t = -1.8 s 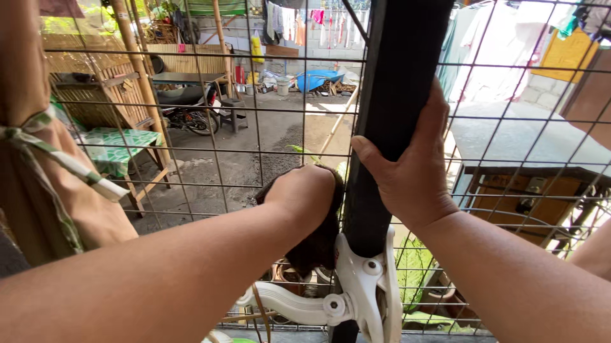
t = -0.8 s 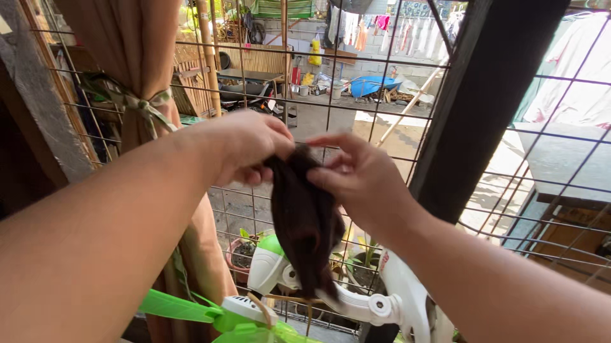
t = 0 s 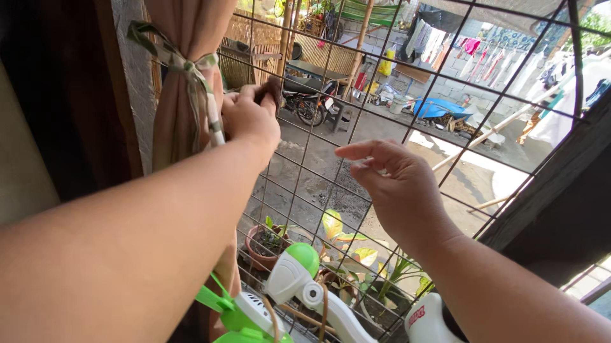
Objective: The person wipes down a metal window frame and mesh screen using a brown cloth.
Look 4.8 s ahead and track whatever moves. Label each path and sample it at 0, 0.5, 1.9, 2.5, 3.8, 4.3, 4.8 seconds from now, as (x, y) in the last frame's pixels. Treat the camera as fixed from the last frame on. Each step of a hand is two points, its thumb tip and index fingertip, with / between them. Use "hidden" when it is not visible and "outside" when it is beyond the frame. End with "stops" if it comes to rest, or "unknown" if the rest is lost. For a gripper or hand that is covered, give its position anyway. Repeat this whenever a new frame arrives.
dark brown cloth: (270, 93) (295, 159) outside outside outside outside outside
left hand: (265, 95)/(258, 93) (320, 176)/(320, 179) outside (600, 304)/outside (587, 300)/outside (579, 315)/outside (568, 299)/outside
right hand: (352, 170)/(341, 155) (414, 200)/(399, 177) outside outside outside (532, 334)/(523, 322) outside

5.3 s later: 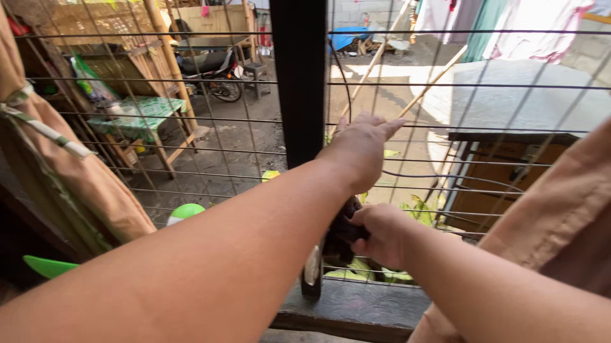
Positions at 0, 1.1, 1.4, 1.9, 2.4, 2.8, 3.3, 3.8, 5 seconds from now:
dark brown cloth: (344, 232) (412, 209) (431, 204) (415, 209) (453, 204) (456, 212) (440, 207) (446, 191) (167, 131)
left hand: (363, 150)/(400, 118) (381, 140)/(375, 138) (363, 124)/(368, 127) (371, 131)/(371, 124) (372, 127)/(373, 126) (374, 132)/(375, 128) (370, 127)/(370, 125) (370, 129)/(374, 125) (193, 119)/(159, 97)
right hand: (351, 212)/(342, 212) (442, 120)/(429, 121) (440, 130)/(439, 118) (440, 131)/(443, 124) (488, 125)/(491, 116) (473, 141)/(478, 130) (460, 137)/(461, 128) (466, 132)/(463, 122) (386, 117)/(377, 112)

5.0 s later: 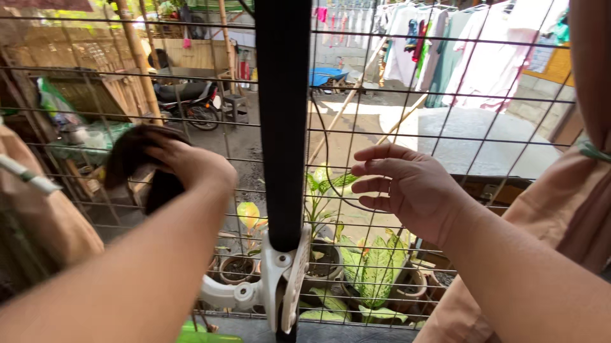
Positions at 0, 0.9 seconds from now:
dark brown cloth: (145, 164) (142, 125)
left hand: (175, 152)/(140, 129) (189, 113)/(155, 83)
right hand: (370, 161)/(362, 155) (382, 176)/(374, 171)

